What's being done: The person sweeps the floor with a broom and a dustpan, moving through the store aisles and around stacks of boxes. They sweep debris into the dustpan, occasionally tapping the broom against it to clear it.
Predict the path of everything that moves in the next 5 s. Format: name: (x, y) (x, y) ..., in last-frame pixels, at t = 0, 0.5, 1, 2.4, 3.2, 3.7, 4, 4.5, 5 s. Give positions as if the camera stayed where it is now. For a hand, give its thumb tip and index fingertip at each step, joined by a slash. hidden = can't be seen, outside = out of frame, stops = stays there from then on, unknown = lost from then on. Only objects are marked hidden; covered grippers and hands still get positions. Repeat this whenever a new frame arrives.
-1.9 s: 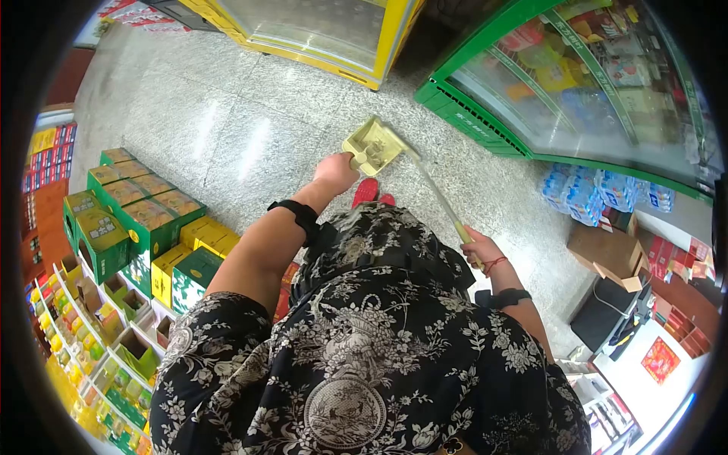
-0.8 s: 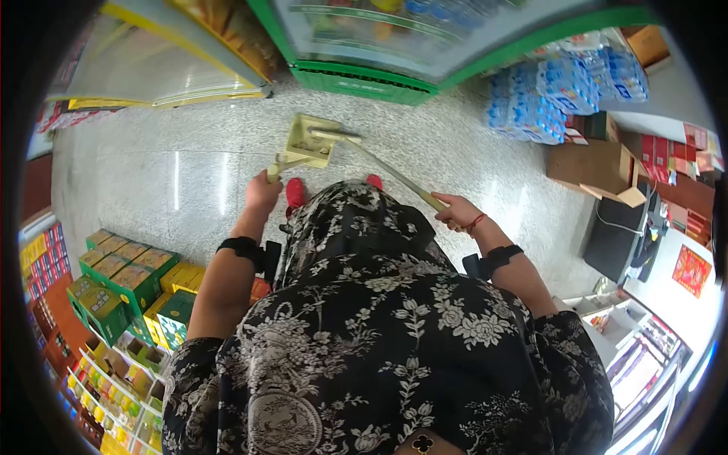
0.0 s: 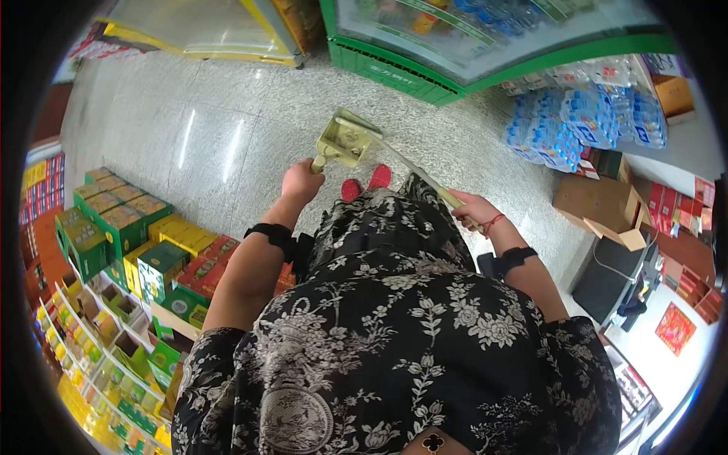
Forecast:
pale green long-handled dustpan: (346, 139) (328, 153) (392, 156) (479, 249) (536, 208) (554, 198) (552, 204) (553, 228) (553, 254)
pale green broom: (409, 165) (439, 149) (453, 170) (531, 212) (577, 180) (574, 161) (578, 204) (581, 170) (586, 252)
left hand: (320, 176)/(317, 170) (316, 187)/(313, 179) (386, 192)/(376, 188) (470, 288)/(461, 283) (532, 253)/(523, 249) (550, 243)/(541, 239) (549, 246)/(539, 240) (547, 270)/(540, 267) (548, 283)/(541, 279)
right hand: (454, 216)/(445, 192) (481, 208)/(479, 183) (514, 205)/(501, 185) (571, 235)/(563, 214) (603, 203)/(594, 186) (583, 184)/(576, 174) (606, 216)/(595, 204) (587, 190)/(585, 186) (606, 263)/(598, 250)

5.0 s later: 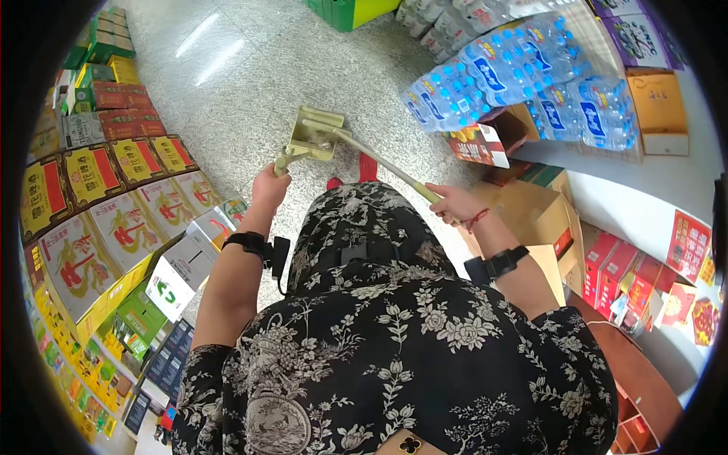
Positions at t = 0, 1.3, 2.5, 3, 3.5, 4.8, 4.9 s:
pale green long-handled dustpan: (315, 135) (430, 226) (402, 282) (432, 310) (435, 335) (423, 366) (429, 366)
pale green broom: (384, 164) (492, 232) (439, 312) (477, 319) (486, 335) (467, 362) (464, 365)
left hand: (288, 177)/(285, 170) (392, 258)/(386, 248) (378, 305)/(374, 294) (411, 328)/(406, 320) (419, 355)/(413, 348) (408, 386)/(404, 378) (414, 385)/(410, 378)
right hand: (433, 211)/(427, 187) (491, 275)/(491, 258) (457, 348)/(458, 328) (482, 349)/(485, 333) (501, 364)/(502, 348) (475, 384)/(476, 373) (480, 386)/(479, 373)

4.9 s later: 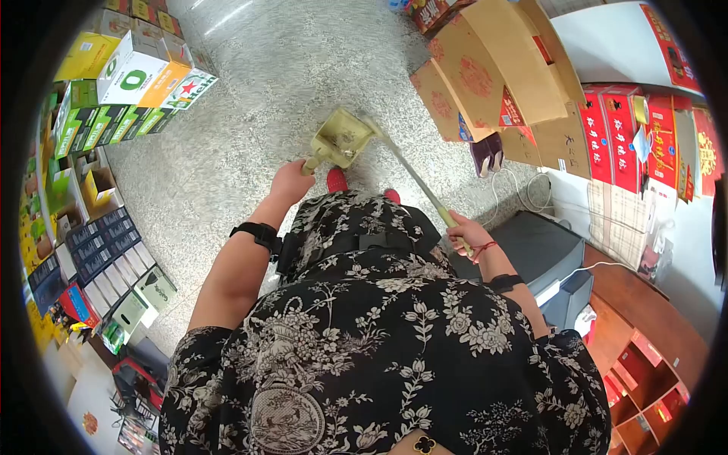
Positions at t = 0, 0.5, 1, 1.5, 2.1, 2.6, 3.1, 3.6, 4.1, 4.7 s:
pale green long-handled dustpan: (341, 138) (398, 164) (425, 195) (407, 204) (384, 220) (388, 232) (405, 248) (357, 280) (306, 302) (271, 307)
pale green broom: (414, 176) (492, 198) (473, 224) (499, 248) (440, 251) (495, 267) (460, 257) (431, 226) (360, 294) (314, 265)
left hand: (310, 178)/(308, 169) (363, 198)/(355, 189) (391, 226)/(383, 216) (369, 243)/(364, 233) (353, 254)/(350, 242) (357, 267)/(351, 259) (384, 284)/(377, 276) (342, 318)/(335, 311) (305, 334)/(299, 325) (279, 347)/(276, 344)
right hand: (449, 231)/(447, 212) (505, 250)/(505, 230) (504, 275)/(497, 254) (503, 285)/(504, 276) (467, 304)/(466, 281) (497, 288)/(500, 286) (496, 292)/(491, 270) (452, 255)/(450, 245) (408, 309)/(399, 287) (345, 287)/(342, 282)

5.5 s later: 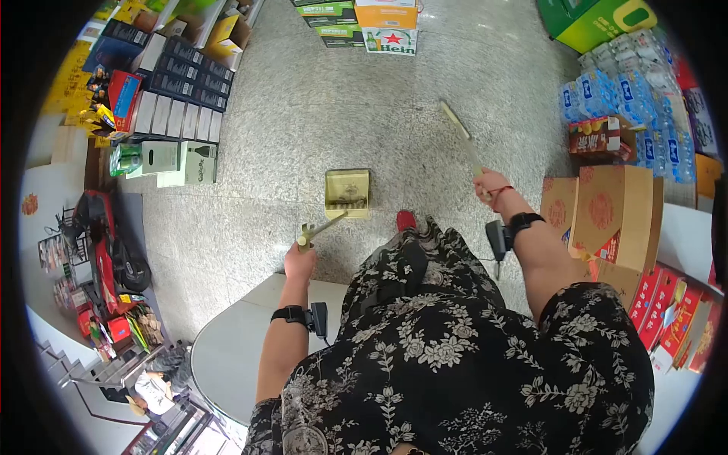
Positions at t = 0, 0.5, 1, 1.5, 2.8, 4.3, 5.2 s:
pale green long-handled dustpan: (347, 195) (323, 171) (272, 145) (249, 136) (213, 63) (216, 20) (209, 6)
pale green broom: (471, 149) (361, 164) (361, 102) (268, 128) (233, 38) outside outside
left hand: (312, 253)/(310, 247) (290, 214)/(289, 210) (228, 192)/(231, 189) (215, 175)/(217, 171) (184, 94)/(188, 94) (184, 43)/(186, 45) (185, 25)/(188, 25)
right hand: (473, 180)/(474, 175) (399, 189)/(391, 179) (356, 127)/(361, 125) (283, 149)/(290, 139) (235, 48)/(247, 43) (241, 8)/(246, 7) outside

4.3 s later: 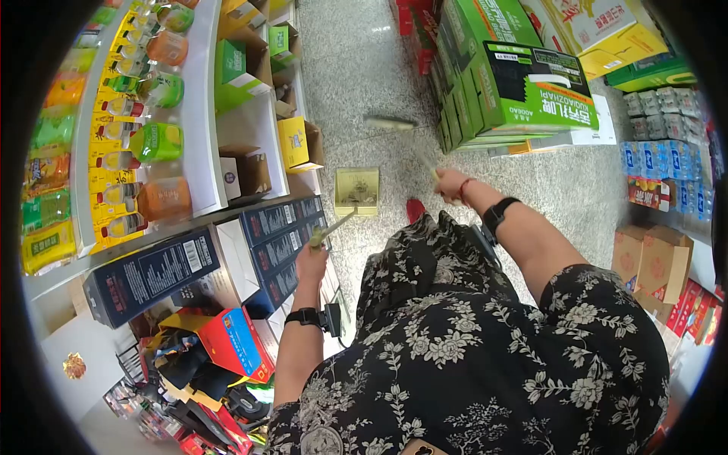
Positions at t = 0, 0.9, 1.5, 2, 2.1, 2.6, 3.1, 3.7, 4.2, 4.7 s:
pale green long-handled dustpan: (357, 191) (315, 156) (319, 118) (324, 51) (322, 51) (317, 17) (296, 5) outside outside outside
pale green broom: (421, 151) (377, 118) (365, 59) (361, 35) (354, 29) outside outside outside outside outside
left hand: (323, 251)/(321, 246) (288, 205)/(287, 199) (283, 162)/(282, 158) (286, 92)/(284, 90) (284, 86)/(283, 84) (278, 44)/(277, 44) (266, 26)/(268, 25) (266, 11)/(266, 13) outside outside
right hand: (431, 190)/(432, 183) (390, 150)/(387, 140) (385, 87)/(386, 75) (383, 51)/(380, 48) (384, 40)/(381, 38) outside outside outside outside outside

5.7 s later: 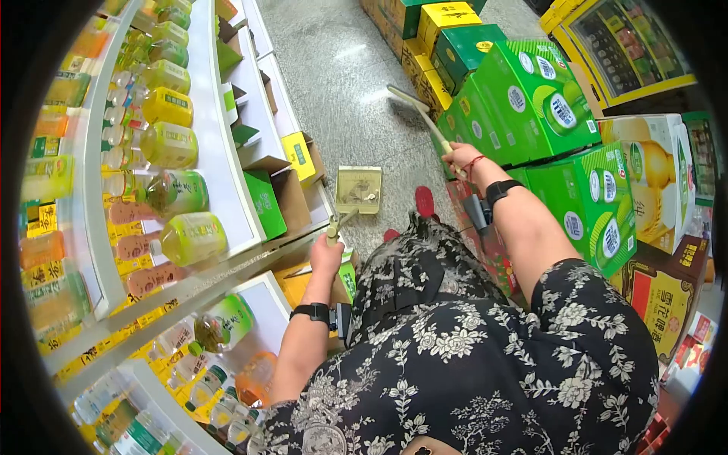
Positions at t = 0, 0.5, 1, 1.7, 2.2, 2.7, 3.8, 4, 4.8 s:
pale green long-handled dustpan: (358, 190) (353, 169) (353, 87) (353, 62) (318, 42) (306, 33) outside outside outside
pale green broom: (432, 126) (397, 151) (406, 33) (399, 44) (377, 10) (344, 10) outside outside outside
left hand: (339, 243)/(332, 235) (333, 208)/(328, 201) (326, 130)/(321, 127) (323, 89)/(319, 89) (296, 68)/(292, 71) (285, 53)/(283, 54) (288, 6)/(286, 10) (281, 2)/(281, 3) outside
right hand: (443, 159)/(444, 144) (442, 165)/(432, 155) (419, 59)/(416, 50) (427, 57)/(416, 55) (386, 24)/(386, 23) (375, 11)/(370, 14) outside outside outside

